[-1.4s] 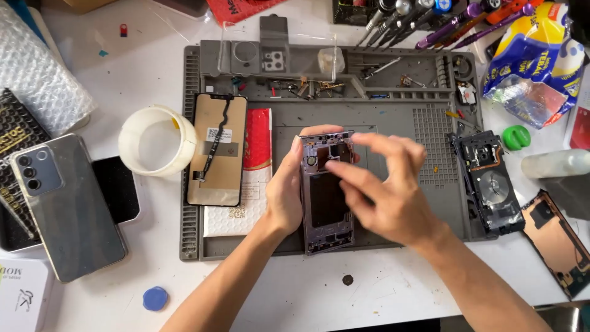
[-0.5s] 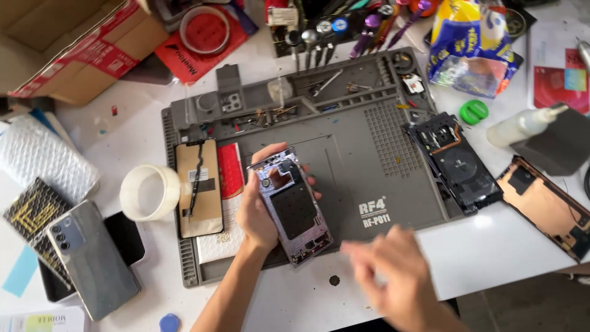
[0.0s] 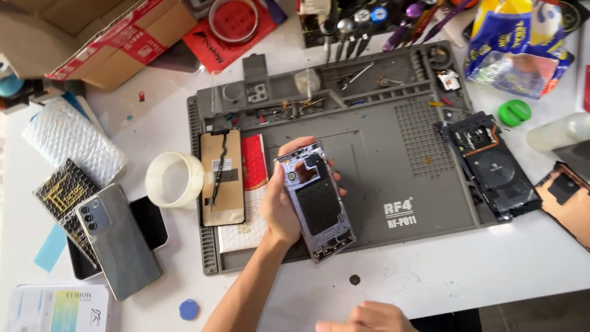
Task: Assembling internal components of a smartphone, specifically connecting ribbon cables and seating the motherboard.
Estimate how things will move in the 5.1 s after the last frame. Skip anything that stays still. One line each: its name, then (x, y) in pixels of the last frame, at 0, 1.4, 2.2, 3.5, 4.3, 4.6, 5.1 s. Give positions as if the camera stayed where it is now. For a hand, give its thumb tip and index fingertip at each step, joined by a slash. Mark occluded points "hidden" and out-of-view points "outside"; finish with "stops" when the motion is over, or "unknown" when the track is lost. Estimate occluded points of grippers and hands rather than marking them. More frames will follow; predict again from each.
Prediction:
right hand: outside/(325, 327) (314, 248)/(321, 252) (356, 255)/(354, 265) (470, 203)/(470, 205) (491, 199)/(489, 191) (487, 196)/(483, 192) (308, 255)/(311, 249)

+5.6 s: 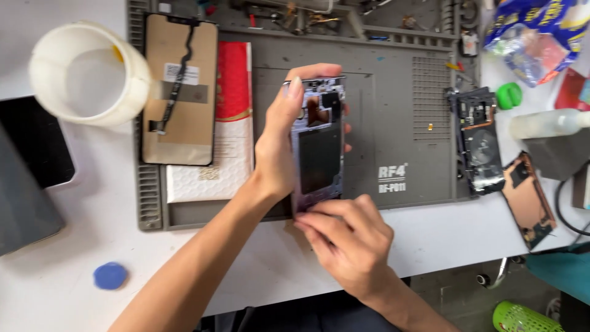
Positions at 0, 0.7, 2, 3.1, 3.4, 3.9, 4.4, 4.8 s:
purple phone chassis: (319, 148) (320, 150) (327, 153) (326, 155) (331, 156) (317, 155) (317, 158) (315, 162)
black ribbon cable: (177, 80) (177, 80) (177, 80) (177, 80) (177, 80) (177, 80) (181, 96) (210, 63)
left hand: (300, 88)/(338, 75) (301, 91)/(339, 78) (306, 88)/(343, 75) (292, 81)/(347, 79) (290, 82)/(348, 83) (291, 73)/(346, 102) (288, 72)/(339, 80) (307, 83)/(339, 81)
right hand: (300, 218)/(302, 216) (298, 214)/(299, 215) (310, 216)/(314, 216) (395, 111)/(387, 111) (401, 76)/(389, 64) (291, 50)/(277, 30) (180, 76)/(181, 65) (207, 43)/(225, 20)

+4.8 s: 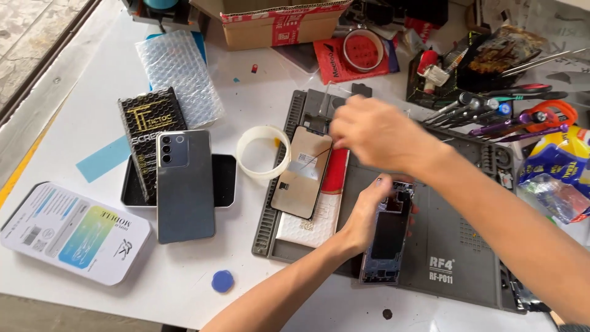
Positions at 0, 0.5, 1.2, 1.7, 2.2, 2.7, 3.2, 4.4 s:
purple phone chassis: (387, 232) (391, 235) (393, 236) (400, 238) (401, 237) (393, 235) (402, 234) (400, 234)
replacement screen with tan back: (301, 172) (301, 172) (344, 147) (500, 216) (503, 268) (482, 263) (489, 256) (478, 260)
black ribbon cable: (321, 154) (381, 166) stops
left hand: (394, 179)/(411, 182) (408, 194)/(416, 184) (413, 198)/(414, 194) (412, 201)/(420, 187) (389, 182)/(414, 181) (412, 208)/(395, 190) (414, 203)/(403, 192) (409, 203)/(401, 196)
right hand: (334, 145)/(347, 135) (353, 139)/(359, 150) (357, 129)/(350, 129) (562, 177)/(492, 159) (559, 247)/(494, 219) (517, 223)/(472, 216) (478, 279)/(479, 235) (450, 278)/(457, 250)

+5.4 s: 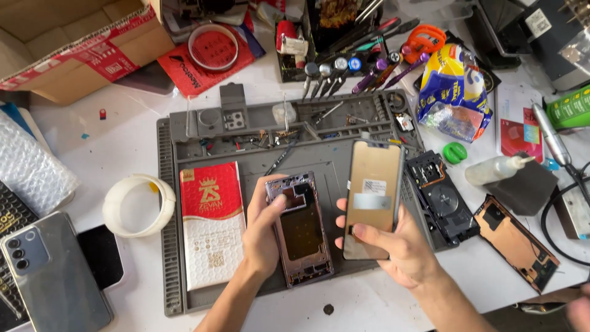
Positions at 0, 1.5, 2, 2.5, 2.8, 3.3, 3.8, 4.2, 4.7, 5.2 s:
purple phone chassis: (301, 231) (262, 231) (268, 221) (274, 210) (278, 203) (286, 206) (287, 210) (288, 211) (292, 213) (297, 213)
replacement screen with tan back: (372, 200) (350, 172) (348, 173) (355, 175) (351, 175) (358, 172) (359, 173) (359, 173) (355, 174) (344, 196)
left hand: (282, 199)/(290, 185) (250, 202)/(242, 184) unknown
right hand: (355, 228)/(349, 198) (339, 200)/(331, 169) (340, 199)/(331, 171) (343, 199)/(334, 173) (337, 203)/(331, 174) (336, 204)/(340, 175) (334, 203)/(337, 176) (334, 204)/(336, 179) (380, 168)/(334, 165) (354, 200)/(324, 190)

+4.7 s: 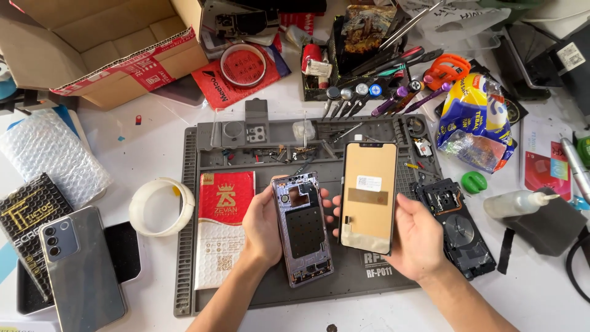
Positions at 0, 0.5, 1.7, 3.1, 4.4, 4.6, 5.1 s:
purple phone chassis: (303, 230) (308, 230) (326, 235) (327, 235) (323, 222) (306, 204) (305, 190)
replacement screen with tan back: (369, 197) (356, 218) (341, 228) (332, 232) (328, 221) (311, 203) (309, 188)
left hand: (271, 184)/(318, 189) (288, 189)/(296, 182) (329, 232)/(315, 171) (326, 235)/(314, 170) (319, 210)/(303, 162) (290, 185)/(282, 150) (279, 178)/(257, 144)
right hand: (394, 194)/(349, 186) (366, 224)/(337, 209) (345, 233)/(328, 216) (329, 239)/(335, 194) (338, 228)/(326, 196) (358, 232)/(335, 202) (343, 232)/(349, 206)

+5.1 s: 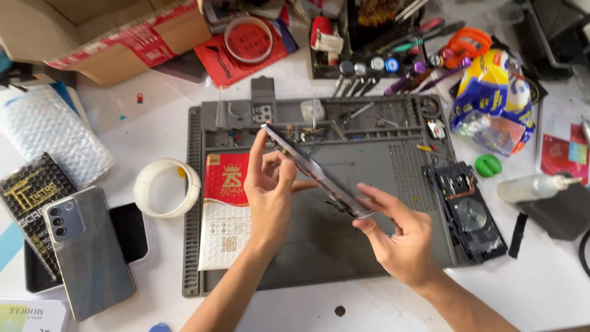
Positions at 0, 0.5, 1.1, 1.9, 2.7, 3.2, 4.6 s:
purple phone chassis: (316, 172) (328, 164) (322, 175) (327, 164) (338, 190) (326, 195) (344, 207)
replacement screen with tan back: (320, 170) hidden hidden hidden (343, 188) (331, 192) (348, 205)
left hand: (289, 160)/(266, 124) (314, 169)/(304, 153) (319, 172)/(299, 159) (303, 170)/(303, 150) (333, 199)/(316, 148) (322, 201)/(324, 158) (347, 226)/(337, 167)
right hand: (356, 215)/(362, 189) (356, 214)/(351, 186) (359, 213)/(343, 183) (345, 214)/(350, 166) (356, 224)/(355, 208) (339, 232)/(344, 212) (358, 231)/(351, 193)

